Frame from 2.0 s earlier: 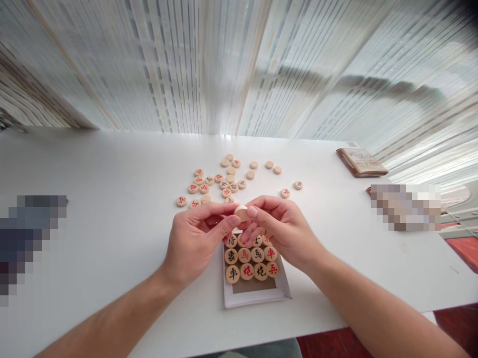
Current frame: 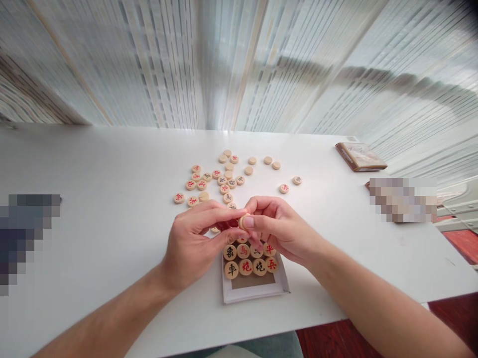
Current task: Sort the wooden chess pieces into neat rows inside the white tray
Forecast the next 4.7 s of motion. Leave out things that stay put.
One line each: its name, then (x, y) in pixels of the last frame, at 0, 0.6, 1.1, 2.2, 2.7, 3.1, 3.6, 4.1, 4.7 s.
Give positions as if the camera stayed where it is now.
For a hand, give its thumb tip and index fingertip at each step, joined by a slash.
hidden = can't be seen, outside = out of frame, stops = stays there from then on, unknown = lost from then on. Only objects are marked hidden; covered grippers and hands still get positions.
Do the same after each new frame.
round wooden chess piece with red character: (245, 222) (246, 222) (246, 222) (236, 212) (240, 219) (288, 247) (275, 267) stops
left hand: (252, 233)/(253, 212) (252, 235)/(252, 212) (250, 235)/(250, 212) (234, 211)/(236, 197) (241, 224)/(237, 197) (231, 218)/(242, 204) (231, 217)/(238, 199) stops
right hand: (240, 222)/(248, 226) (243, 230)/(246, 225) (244, 238)/(245, 224) (236, 223)/(236, 208) (237, 231)/(237, 216) (288, 256)/(284, 245) (284, 275)/(275, 269) (279, 273)/(273, 266) (277, 270)/(274, 266)

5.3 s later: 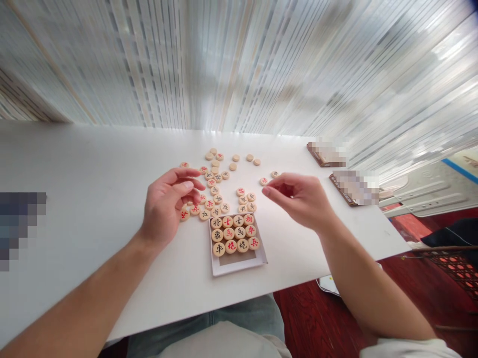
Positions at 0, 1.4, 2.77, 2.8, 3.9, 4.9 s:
round wooden chess piece with black character: (251, 198) (251, 197) (236, 213) (236, 212) (239, 212) (240, 214)
left hand: (194, 185)/(200, 177) (189, 181)/(194, 184) (234, 218)/(238, 209) (234, 218)/(238, 209) (237, 218)/(246, 210) (236, 221)/(242, 209)
right hand: (262, 190)/(266, 196) (250, 199)/(251, 198) (232, 210)/(238, 214) (233, 210)/(238, 214) (234, 217)/(240, 218) (236, 226)/(240, 220)

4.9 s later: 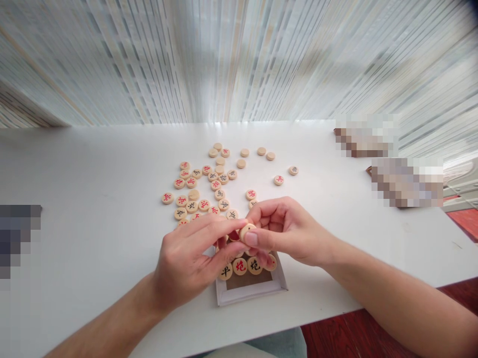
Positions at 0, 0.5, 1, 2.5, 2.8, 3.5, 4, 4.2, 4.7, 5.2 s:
round wooden chess piece with black character: (248, 234) (248, 233) (239, 221) (240, 222) (240, 223) (242, 223) (244, 224) (242, 221) (246, 232) (245, 232)
left hand: (244, 242)/(251, 228) (242, 240)/(247, 225) (240, 232)/(242, 215) (238, 225)/(240, 215) (240, 227)/(244, 215) (242, 224)/(243, 207) (248, 232)/(247, 214) (248, 235)/(246, 210) (247, 242)/(255, 219) (244, 242)/(253, 221)
right hand: (242, 256)/(249, 242) (249, 233)/(244, 241) (245, 243)/(244, 217) (243, 242)/(239, 214) (244, 240)/(242, 220) (234, 242)/(242, 222) (236, 234)/(241, 227) (238, 242)/(239, 221) (242, 248)/(247, 234) (241, 252)/(244, 232)

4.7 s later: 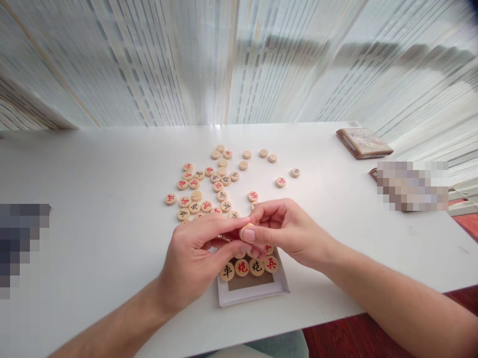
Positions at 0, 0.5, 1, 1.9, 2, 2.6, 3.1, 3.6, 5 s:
round wooden chess piece with black character: (247, 233) (246, 232) (243, 229) (238, 225) (239, 227) (238, 294) (231, 292) stops
left hand: (249, 243)/(256, 220) (246, 243)/(254, 222) (246, 245)/(251, 218) (237, 224)/(243, 201) (237, 226)/(245, 201) (206, 213)/(217, 203) (207, 215)/(218, 204) (210, 215)/(220, 203) (211, 219)/(222, 206)
right hand: (244, 248)/(249, 235) (243, 252)/(246, 232) (246, 242)/(240, 231) (239, 235)/(233, 223) (238, 237)/(235, 227) (237, 300)/(239, 297) (242, 303)/(241, 295) (231, 332)/(229, 306) (229, 335)/(227, 303)

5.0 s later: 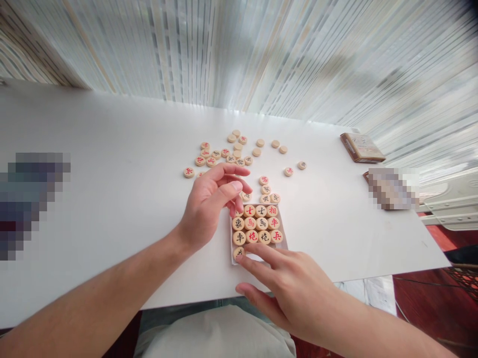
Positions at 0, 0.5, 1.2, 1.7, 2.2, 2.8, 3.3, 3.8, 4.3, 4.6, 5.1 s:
round wooden chess piece with black character: (266, 190) (266, 190) (266, 190) (266, 190) (266, 190) (266, 190) (266, 189) (264, 175) (245, 184) (252, 191) (250, 186)
left hand: (241, 185)/(248, 177) (246, 186)/(248, 192) (229, 274)/(241, 262) (230, 273)/(242, 260) (228, 273)/(244, 259) (220, 268)/(237, 257) (229, 170)/(224, 187) (229, 179)/(227, 191) (242, 191)/(246, 181) (246, 196)/(257, 185) (245, 196)/(258, 177)
right hand: (242, 284)/(238, 263) (251, 280)/(242, 267) (259, 287)/(248, 270) (261, 285)/(249, 273) (259, 290)/(245, 275) (278, 281)/(267, 272) (267, 184)/(275, 188) (256, 175)/(260, 176) (247, 185)/(244, 184) (251, 189)/(253, 193) (252, 194)/(242, 184)

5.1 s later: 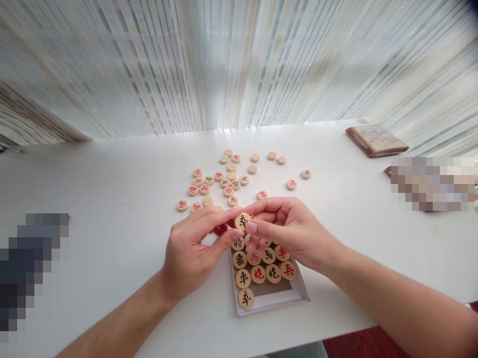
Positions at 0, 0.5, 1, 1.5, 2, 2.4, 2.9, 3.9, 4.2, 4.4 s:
round wooden chess piece with black character: (243, 222) (248, 232) (248, 232) (243, 228) (243, 222) (240, 224) (242, 229) (247, 239) (240, 237) (239, 238)
left hand: (240, 232)/(248, 211) (247, 240)/(258, 228) (244, 241)/(253, 224) (235, 236)/(248, 220) (236, 229)/(241, 217) (238, 231)/(243, 222) (244, 236)/(247, 221) (249, 245)/(252, 230) (247, 244)/(243, 226) (244, 243)/(243, 226)
right hand: (241, 238)/(234, 219) (241, 246)/(246, 233) (242, 253)/(245, 232) (241, 248)/(234, 223) (241, 236)/(237, 216) (241, 238)/(229, 215) (242, 233)/(229, 245) (245, 246)/(245, 261) (245, 233)/(242, 258) (240, 242)/(235, 257)

